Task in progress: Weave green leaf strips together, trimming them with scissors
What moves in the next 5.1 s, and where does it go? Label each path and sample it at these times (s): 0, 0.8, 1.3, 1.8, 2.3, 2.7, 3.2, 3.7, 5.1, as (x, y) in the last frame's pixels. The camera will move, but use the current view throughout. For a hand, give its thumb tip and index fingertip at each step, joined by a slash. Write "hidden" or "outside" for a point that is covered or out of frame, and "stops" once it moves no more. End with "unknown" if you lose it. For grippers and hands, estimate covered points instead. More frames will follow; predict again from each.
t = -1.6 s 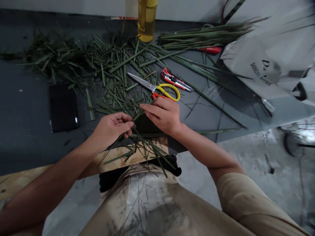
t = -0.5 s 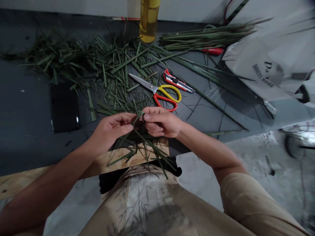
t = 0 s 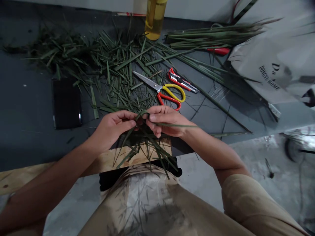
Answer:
left hand: (138, 124)/(137, 121) (140, 124)/(135, 121) (140, 125)/(135, 123) (138, 123)/(132, 121) (139, 125)/(134, 124) (139, 126)/(134, 123) (141, 130)/(135, 127) (141, 131)/(136, 129) (141, 122)/(134, 122)
right hand: (147, 118)/(143, 119) (142, 123)/(143, 118) (141, 120)/(141, 118) (142, 122)/(141, 117) (145, 117)/(141, 115) (146, 119)/(143, 120) (147, 118)/(142, 114) (144, 118)/(136, 109) (140, 121)/(141, 123)

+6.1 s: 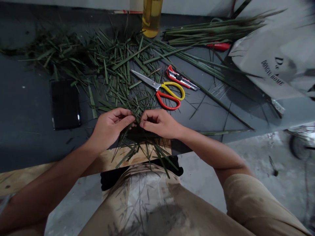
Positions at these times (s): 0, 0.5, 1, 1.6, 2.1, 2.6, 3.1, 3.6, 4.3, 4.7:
left hand: (136, 119)/(132, 116) (131, 112)/(128, 113) (135, 117)/(131, 115) (138, 119)/(136, 114) (138, 120)/(136, 114) (138, 126)/(138, 116) (139, 122)/(136, 116) (137, 122)/(135, 115) (139, 121)/(136, 116) (137, 116)/(132, 116)
right hand: (140, 126)/(144, 128) (139, 131)/(143, 133) (138, 135)/(140, 134) (136, 126)/(143, 131) (138, 126)/(147, 132) (140, 125)/(150, 132) (138, 128)/(148, 135) (138, 128)/(149, 134) (136, 130)/(146, 136) (139, 129)/(133, 129)

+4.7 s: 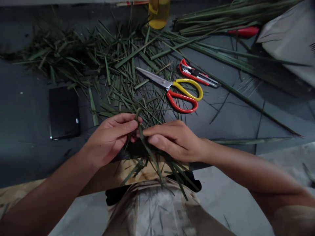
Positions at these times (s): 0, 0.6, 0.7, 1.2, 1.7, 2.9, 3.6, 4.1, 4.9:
left hand: (146, 124)/(138, 123) (147, 124)/(144, 122) (144, 120)/(141, 120) (147, 124)/(141, 121) (148, 129)/(147, 121) (145, 125)/(137, 125) (145, 123)/(138, 122) (142, 124)/(140, 121) (139, 126)/(134, 127)
right hand: (148, 144)/(140, 141) (145, 140)/(143, 142) (146, 136)/(141, 138) (146, 133)/(145, 133) (147, 129)/(148, 130) (150, 129)/(144, 130) (146, 129)/(143, 129) (140, 130)/(149, 122) (139, 133)/(145, 125)

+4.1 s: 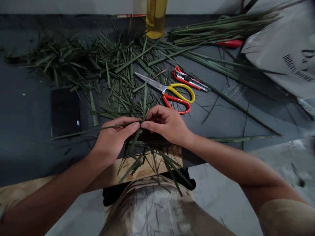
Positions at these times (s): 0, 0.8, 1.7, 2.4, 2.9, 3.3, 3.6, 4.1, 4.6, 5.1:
woven green leaf strip piece: (141, 124) (139, 126) (160, 110) (147, 121) (146, 125) (146, 119) (144, 118) (145, 120) (141, 122) (140, 121)
left hand: (140, 123)/(138, 121) (137, 126)/(133, 126) (120, 129)/(120, 123) (129, 121)/(135, 114) (140, 127)/(143, 127) (132, 125)/(140, 114) (135, 123)/(121, 112) (136, 122)/(135, 120) (136, 121)/(136, 125) (136, 119)/(135, 110)
right hand: (138, 128)/(147, 122) (137, 131)/(143, 124) (160, 109)/(166, 107) (150, 125)/(154, 122) (144, 129)/(149, 123) (148, 120)/(152, 117) (150, 117)/(153, 115) (148, 122)/(151, 119) (144, 126)/(145, 123) (144, 127)/(146, 124)

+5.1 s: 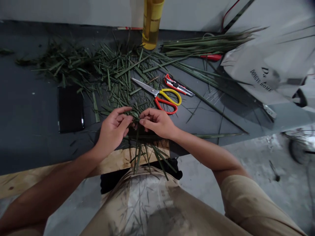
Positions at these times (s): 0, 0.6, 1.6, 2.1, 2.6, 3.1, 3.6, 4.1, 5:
woven green leaf strip piece: (136, 119) (139, 120) (135, 120) (137, 119) (140, 110) (139, 119) (136, 119) (134, 120) (138, 115)
left hand: (133, 116)/(132, 110) (138, 123)/(140, 125) (127, 114)/(129, 110) (132, 122)/(131, 115) (129, 121)/(125, 114) (135, 121)/(136, 121) (132, 119)/(133, 123) (127, 116)/(127, 122) (135, 119)/(133, 114)
right hand: (139, 123)/(141, 121) (140, 118)/(142, 116) (138, 123)/(140, 122) (138, 124)/(141, 122) (143, 112)/(146, 112) (139, 119)/(141, 118) (137, 122)/(139, 121) (137, 124)/(138, 123) (140, 112)/(142, 115)

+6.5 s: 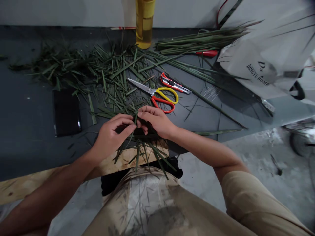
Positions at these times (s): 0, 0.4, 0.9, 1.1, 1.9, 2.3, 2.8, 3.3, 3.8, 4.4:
left hand: (134, 126)/(134, 127) (135, 126)/(135, 130) (135, 127)/(136, 131) (134, 127)/(135, 131) (135, 129)/(132, 134) (136, 127)/(136, 130) stops
right hand: (137, 113)/(139, 116) (133, 119)/(133, 118) (134, 120)/(134, 121) (133, 121)/(134, 121) (134, 120)/(136, 120) (131, 123)/(133, 122) (132, 125)/(132, 121) (134, 126)/(130, 118) (133, 126)/(135, 124) (134, 121)/(137, 120)

